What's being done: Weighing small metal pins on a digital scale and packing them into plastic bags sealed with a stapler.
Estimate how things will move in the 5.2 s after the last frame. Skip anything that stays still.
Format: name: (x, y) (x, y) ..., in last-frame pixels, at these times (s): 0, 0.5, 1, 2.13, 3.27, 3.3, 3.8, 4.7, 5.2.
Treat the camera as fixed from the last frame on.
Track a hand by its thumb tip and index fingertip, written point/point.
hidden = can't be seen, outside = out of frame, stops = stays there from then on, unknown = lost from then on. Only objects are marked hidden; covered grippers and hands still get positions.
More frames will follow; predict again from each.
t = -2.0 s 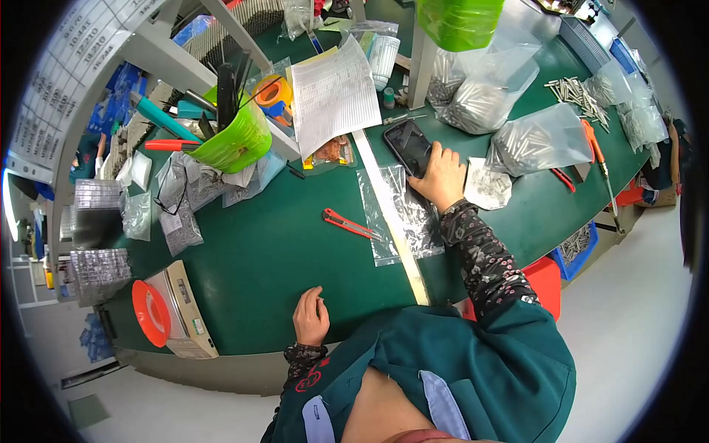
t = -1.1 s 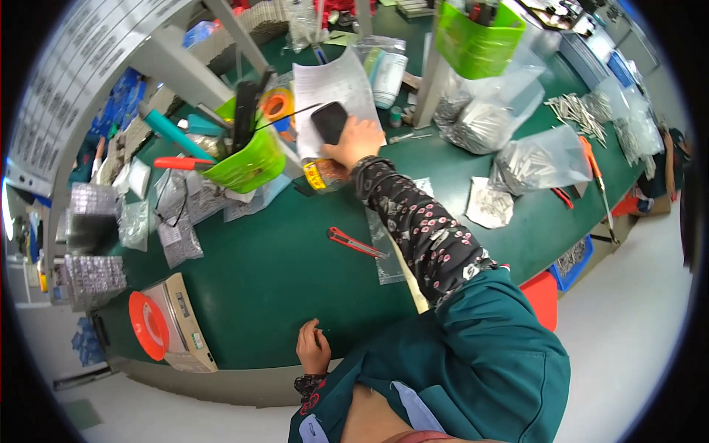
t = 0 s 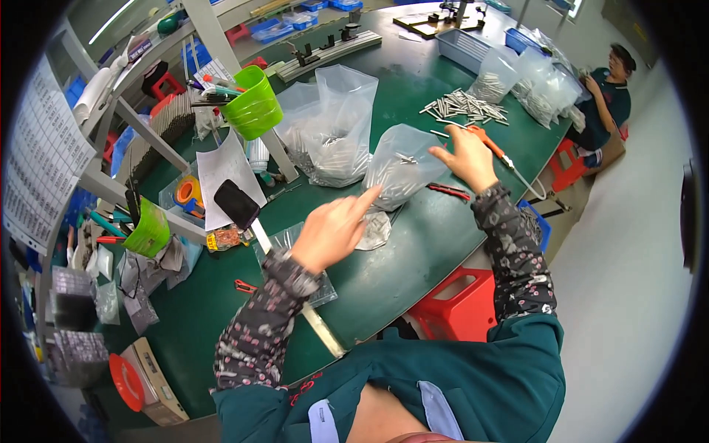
plastic bag of metal pins: (401, 166) (394, 179) (261, 393) (110, 392) (115, 391) (115, 391) (115, 391) (106, 378) (122, 355)
left hand: (362, 224)/(377, 186) (379, 197)/(366, 198) (224, 404)/(216, 411) (99, 395)/(101, 399) outside/(125, 440) outside outside (81, 393)/(77, 389) (107, 367)/(104, 359)
right hand: (432, 151)/(448, 132) (408, 138)/(408, 142) (277, 335)/(270, 330) (93, 366)/(97, 365) (146, 384)/(147, 377) (161, 385)/(162, 379) (192, 391)/(194, 386) (201, 392)/(203, 389) (207, 396)/(210, 392)

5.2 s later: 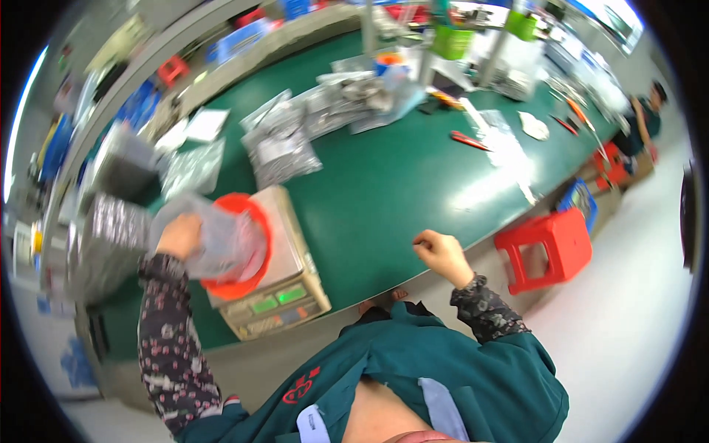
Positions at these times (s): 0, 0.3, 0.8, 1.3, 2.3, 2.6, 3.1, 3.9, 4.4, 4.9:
plastic bag of metal pins: (213, 239) (203, 238) (199, 244) (207, 261) (207, 261) (207, 261) (212, 262) (194, 233) (398, 186) (429, 170)
left hand: (194, 243)/(194, 231) (184, 241)/(189, 218) (155, 239)/(150, 230) (509, 161)/(507, 148) (351, 304)/(341, 295) (236, 358)/(221, 348) (195, 304)/(182, 286) (148, 267)/(138, 278) (352, 194)/(345, 192) (363, 186)/(366, 181)
right hand: (417, 247)/(418, 243) (431, 253)/(431, 250) (462, 223)/(460, 214) (527, 130)/(522, 128) (541, 92)/(540, 97) (475, 118)/(467, 111) (237, 225)/(203, 231) (230, 160)/(235, 144) (442, 165)/(446, 161) (463, 151)/(462, 148)

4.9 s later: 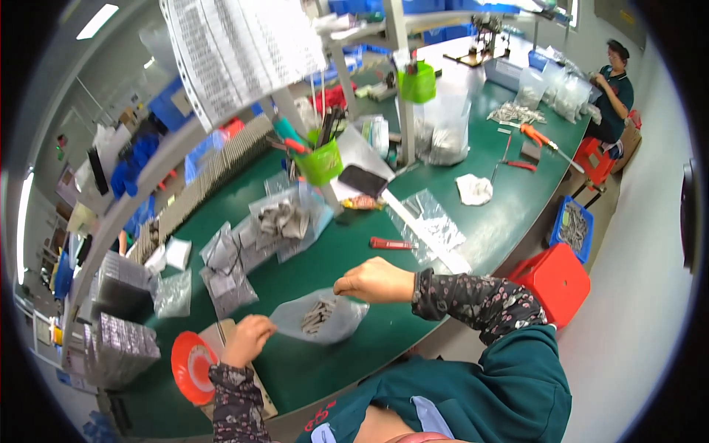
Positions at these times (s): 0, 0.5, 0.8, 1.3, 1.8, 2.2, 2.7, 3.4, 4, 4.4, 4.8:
empty clear plastic bag: hidden hidden hidden hidden hidden hidden hidden hidden hidden outside (518, 97)
empty clear plastic bag: hidden hidden hidden hidden hidden hidden hidden hidden hidden outside (518, 97)
left hand: (270, 335)/(272, 331) (273, 329)/(267, 306) (253, 337)/(233, 317) (322, 293)/(310, 266) (331, 307)/(321, 291) (342, 314)/(338, 315) (371, 365)/(355, 360) (366, 362)/(350, 363) (374, 366)/(361, 365) (386, 372)/(373, 368) (384, 339)/(375, 332)
right hand: (344, 297)/(344, 293) (463, 139)/(463, 136) (466, 46)/(466, 40) outside outside outside (366, 5)/outside outside outside outside (549, 73)/(537, 66)

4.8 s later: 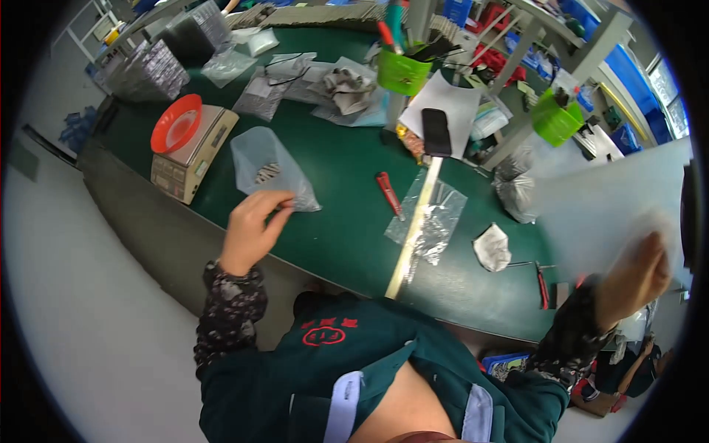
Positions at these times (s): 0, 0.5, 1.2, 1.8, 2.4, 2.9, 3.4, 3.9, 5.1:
empty clear plastic bag: (609, 210) (327, 248) (347, 249) (377, 291) (437, 330) (389, 333) (384, 312) (366, 324) (344, 283)
empty clear plastic bag: (609, 210) (315, 246) (348, 242) (328, 225) (348, 237) (351, 228) (349, 226) (356, 227) (360, 225)
left hand: (286, 210)/(288, 197) (285, 293)/(302, 225) (325, 259)/(324, 248) (339, 250)/(333, 247) (381, 269)/(375, 262) (378, 276)/(376, 271) (373, 276)/(373, 274) (371, 281)/(367, 277) (314, 277)/(311, 269)
right hand: (652, 237)/(650, 218) (285, 229)/(305, 237) (365, 264)/(356, 265) (406, 321)/(430, 310) (449, 392)/(472, 389) (405, 359)/(441, 354) (417, 313)/(430, 314) (398, 297)/(404, 282) (378, 283)/(374, 291)

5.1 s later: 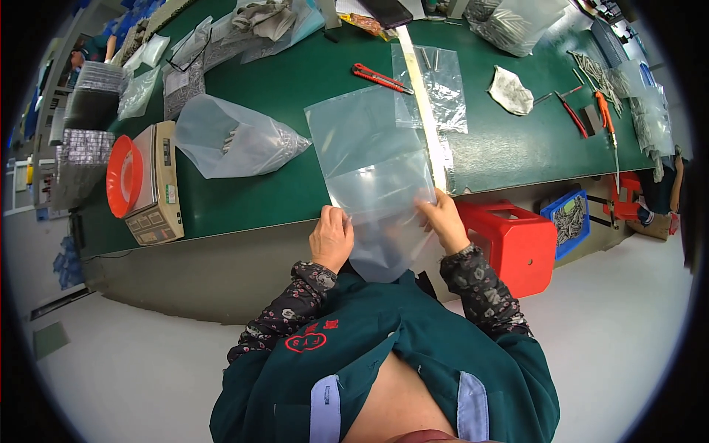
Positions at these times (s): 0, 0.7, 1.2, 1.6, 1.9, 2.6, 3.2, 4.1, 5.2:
empty clear plastic bag: (382, 210) (370, 191) (357, 182) (367, 184) (364, 197) (125, 180) (137, 173) (137, 173) (196, 44)
empty clear plastic bag: (366, 142) (367, 141) (352, 154) (365, 174) (364, 194) (123, 180) (137, 173) (137, 173) (196, 44)
left hand: (350, 223)/(342, 217) (329, 196)/(335, 205) (323, 218)/(326, 227) (342, 229)/(343, 239) (323, 242)/(323, 245) (130, 255)/(138, 257) (185, 275)/(181, 273) (236, 295)/(238, 292) (218, 258)/(219, 255)
right hand: (419, 193)/(418, 203) (399, 193)/(398, 209) (392, 207)/(391, 218) (405, 220)/(405, 226) (426, 233)/(424, 230) (157, 220)/(164, 215) (253, 228)/(256, 221) (204, 221)/(206, 218) (269, 10)/(275, 5)

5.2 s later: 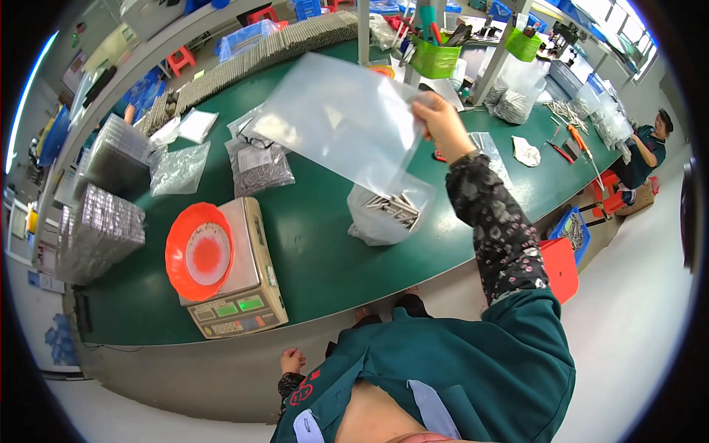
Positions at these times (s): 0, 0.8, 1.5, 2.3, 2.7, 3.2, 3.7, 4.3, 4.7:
plastic bag of metal pins: (388, 209) (389, 203) (406, 243) (404, 257) (404, 254) (406, 250) (413, 246) (400, 242) (398, 244)
empty clear plastic bag: (340, 120) (366, 157) stops
empty clear plastic bag: (340, 120) (366, 157) stops
left hand: (296, 351)/(295, 349) (338, 226)/(336, 210) (356, 264)/(353, 264) (350, 294)/(347, 293) (358, 286)/(352, 284) (358, 277)/(350, 277) (359, 282)/(358, 277) (350, 261)/(344, 265) (369, 262)/(354, 244)
right hand: (411, 104)/(410, 101) (429, 197)/(407, 188) (453, 224)/(453, 222) (459, 240)/(458, 239) (473, 240)/(466, 233) (471, 240)/(468, 237) (479, 229)/(477, 225) (435, 235)/(420, 211) (437, 218)/(428, 220)

